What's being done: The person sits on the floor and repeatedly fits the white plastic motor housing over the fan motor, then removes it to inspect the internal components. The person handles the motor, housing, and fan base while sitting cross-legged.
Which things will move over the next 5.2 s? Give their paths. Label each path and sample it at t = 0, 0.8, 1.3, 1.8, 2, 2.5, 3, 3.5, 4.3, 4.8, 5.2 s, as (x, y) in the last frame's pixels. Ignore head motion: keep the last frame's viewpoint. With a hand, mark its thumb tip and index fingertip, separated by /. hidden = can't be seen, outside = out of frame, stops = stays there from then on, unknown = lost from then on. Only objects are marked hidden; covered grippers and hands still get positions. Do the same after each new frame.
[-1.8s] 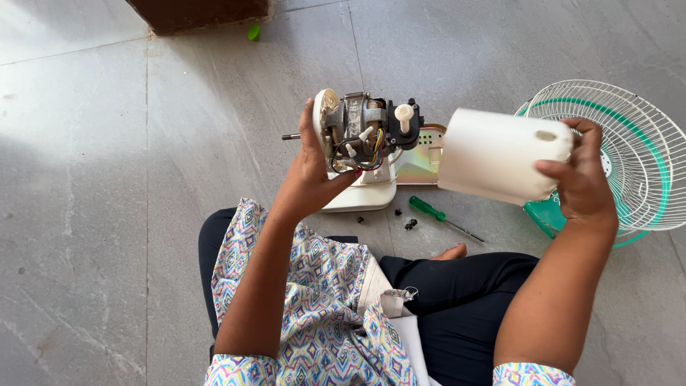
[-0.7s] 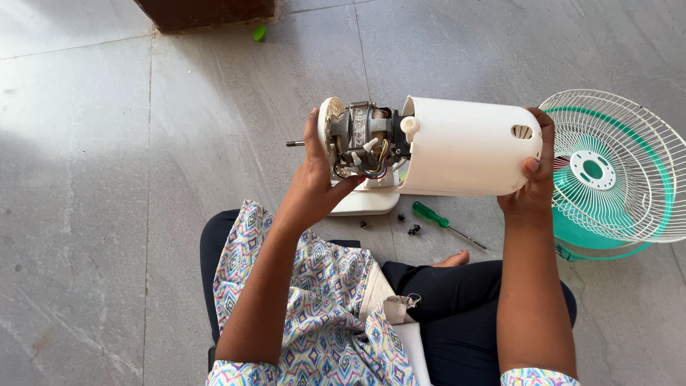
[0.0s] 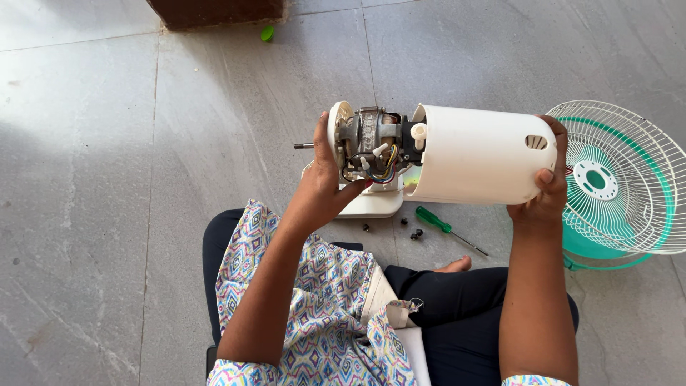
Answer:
white plastic motor housing: (485, 155) (443, 148) (441, 147) (434, 149) (439, 149) (414, 160) (411, 152) (408, 146) (404, 145) (408, 149) (414, 150)
fan motor on white base: (373, 144) (354, 142) (353, 140) (348, 140) (352, 141) (340, 147) (339, 152) (338, 152) (334, 151) (337, 155) (341, 157)
left hand: (368, 181)/(319, 114) (368, 178)/(321, 112) (366, 176)/(321, 112) (359, 176)/(323, 112) (357, 176)/(327, 114) (346, 185)/(331, 120) (352, 201)/(333, 127) (371, 208)/(330, 123) (369, 192)/(329, 124) (349, 193)/(332, 138) (360, 210)/(330, 145)
right hand: (537, 169)/(539, 122) (479, 197)/(515, 115) (450, 209)/(511, 116) (443, 205)/(509, 116) (448, 204)/(512, 114) (426, 216)/(483, 124) (433, 207)/(475, 106) (427, 196)/(470, 104) (429, 196)/(462, 100) (433, 199)/(468, 103) (440, 203)/(471, 104)

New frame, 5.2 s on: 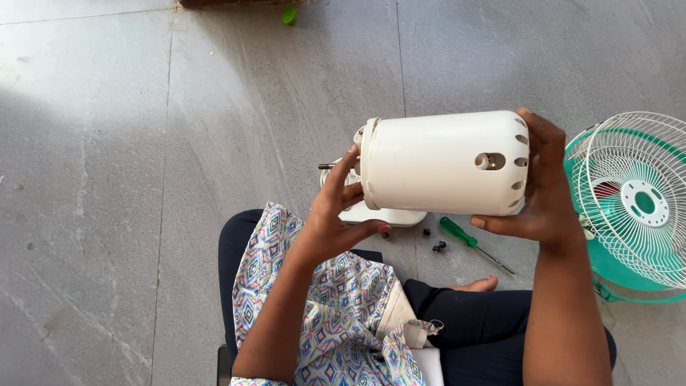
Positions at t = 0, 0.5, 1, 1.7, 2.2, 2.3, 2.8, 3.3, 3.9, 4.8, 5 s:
white plastic motor housing: (448, 162) (450, 163) (447, 163) (443, 165) (442, 164) (440, 162) (432, 156) (439, 154) (444, 155) (425, 162) (422, 163)
fan motor on white base: (366, 164) (365, 164) (366, 165) (365, 165) (362, 163) (361, 163) (356, 161) (338, 175) (356, 163) (349, 176) (347, 176)
left hand: (382, 220)/(354, 150) (377, 212)/(351, 145) (381, 213)/(359, 148) (381, 214)/(361, 145) (387, 218)/(359, 143) (395, 223)/(356, 142) (409, 212)/(348, 138) (445, 217)/(432, 130) (473, 208)/(469, 117) (460, 211)/(460, 161) (460, 210)/(460, 158)
right hand: (472, 222)/(521, 117) (474, 224)/(520, 115) (469, 221)/(519, 116) (467, 228)/(512, 118) (458, 221)/(513, 119) (457, 219)/(512, 118) (458, 213)/(500, 109) (463, 208)/(494, 103) (484, 152)/(485, 104) (466, 145)/(477, 119) (464, 139)/(473, 113)

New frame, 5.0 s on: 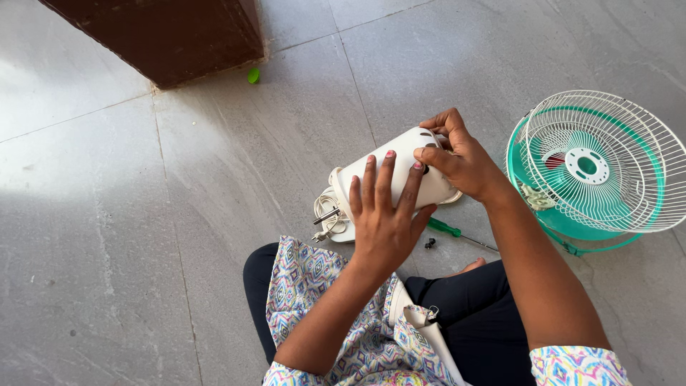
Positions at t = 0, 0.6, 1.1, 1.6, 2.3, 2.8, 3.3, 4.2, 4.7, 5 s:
white plastic motor housing: (394, 177) (394, 175) (395, 178) (396, 178) (403, 174) (404, 170) (405, 171) (408, 169) stops
fan motor on white base: (339, 202) (339, 198) (340, 204) (340, 204) (347, 200) (351, 199) (353, 199) (356, 200) (355, 202) (352, 194)
left hand: (435, 206)/(421, 167) (434, 201)/(421, 169) (435, 204)/(418, 171) (435, 206)/(417, 171) (444, 202)/(421, 166) (447, 198)/(428, 162) (444, 200)/(431, 161) (453, 195)/(436, 157) (452, 199)/(428, 156) (441, 204)/(424, 139)
right hand: (421, 152)/(425, 129) (418, 147)/(419, 126) (413, 143)/(416, 129) (418, 141)/(414, 128) (436, 168)/(425, 126) (439, 159)/(429, 122) (435, 148)/(427, 121) (438, 139)/(432, 117) (436, 136)/(425, 113) (444, 134)/(425, 114)

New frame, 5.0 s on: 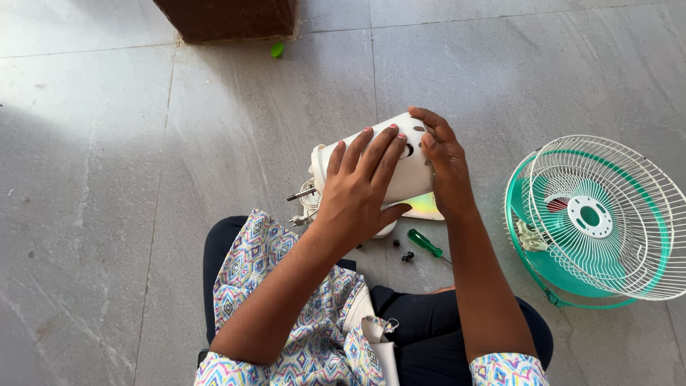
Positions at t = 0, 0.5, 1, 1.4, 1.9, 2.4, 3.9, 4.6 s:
white plastic motor housing: (381, 161) (383, 164) (388, 166) (382, 162) (376, 168) (378, 186) (342, 216) (360, 192)
fan motor on white base: (318, 177) (318, 184) (316, 189) (361, 222) (319, 186) (324, 157) (343, 156) (308, 152)
left hand: (406, 210)/(401, 137) (395, 211)/(399, 138) (398, 210)/(398, 140) (381, 185)/(358, 135) (354, 196)/(309, 146) (328, 161)/(327, 130) (314, 158)/(332, 155) (294, 192)/(308, 170)
right hand: (425, 138)/(413, 114) (421, 148)/(417, 116) (400, 168)/(418, 122) (421, 166)/(423, 119) (408, 189)/(425, 124) (387, 250)/(436, 167) (369, 290)/(394, 172) (418, 218)/(392, 171)

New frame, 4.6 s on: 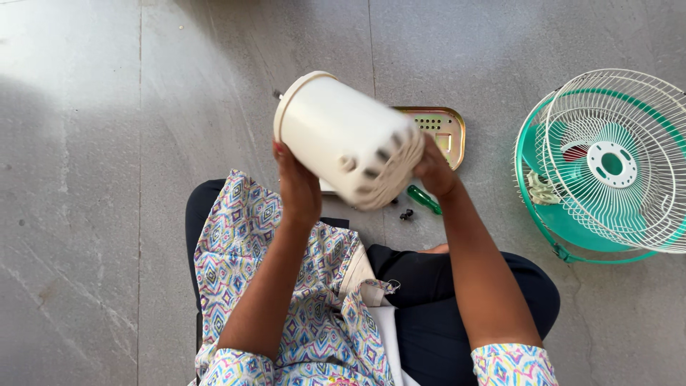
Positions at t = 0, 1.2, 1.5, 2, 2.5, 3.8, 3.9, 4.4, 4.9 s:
white plastic motor housing: (352, 143) (370, 107) (363, 112) (342, 102) (353, 113) (341, 112) (334, 112) (306, 114) (325, 110)
fan motor on white base: (292, 100) (316, 137) (308, 141) (334, 141) (318, 151) (304, 129) (297, 131) (287, 131) (279, 122)
left hand: (279, 145)/(295, 122) (342, 169)/(330, 134) (334, 173)/(325, 138) (331, 156)/(327, 143) (320, 145)/(322, 135) (278, 138)/(276, 110) (274, 144)/(273, 110) (286, 171)/(274, 113) (271, 158)/(252, 121)
right hand: (413, 169)/(387, 119) (355, 166)/(417, 93) (349, 169)/(410, 95) (309, 177)/(280, 106) (326, 167)/(281, 128) (304, 168)/(267, 113) (307, 170)/(260, 113) (309, 172)/(299, 84) (345, 136)/(372, 60)

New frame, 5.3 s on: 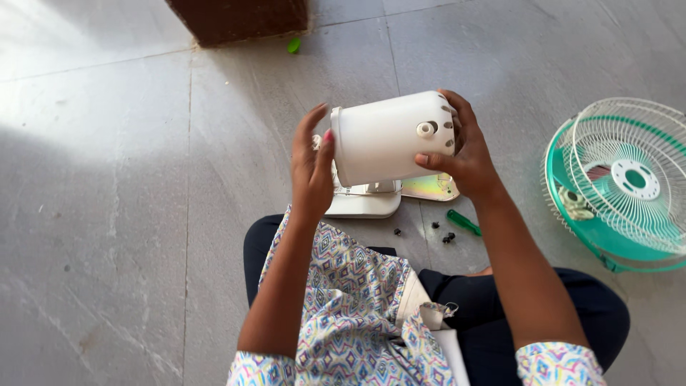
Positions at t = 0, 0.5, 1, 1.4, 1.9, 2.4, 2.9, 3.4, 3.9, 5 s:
white plastic motor housing: (394, 137) (394, 142) (399, 146) (399, 147) (398, 147) (419, 152) (519, 124) (589, 125) (516, 165) (523, 170)
fan motor on white base: (336, 148) (326, 153) (318, 152) (322, 145) (328, 148) (339, 144) (356, 133) (344, 137) (335, 141) (336, 146)
left hand: (329, 138)/(322, 111) (325, 125)/(335, 109) (390, 152)/(377, 120) (412, 150)/(399, 120) (374, 135)/(367, 107) (318, 136)/(316, 122) (335, 195)/(334, 191) (293, 154)/(319, 133) (303, 143)/(322, 126) (315, 150)/(323, 144)
right hand: (417, 161)/(438, 93) (404, 170)/(433, 95) (408, 174)/(440, 99) (407, 179)/(441, 103) (407, 186)/(444, 100) (441, 196)/(469, 99) (542, 176)/(587, 86) (595, 167)/(656, 107) (501, 188)/(537, 133) (414, 149)/(411, 128)

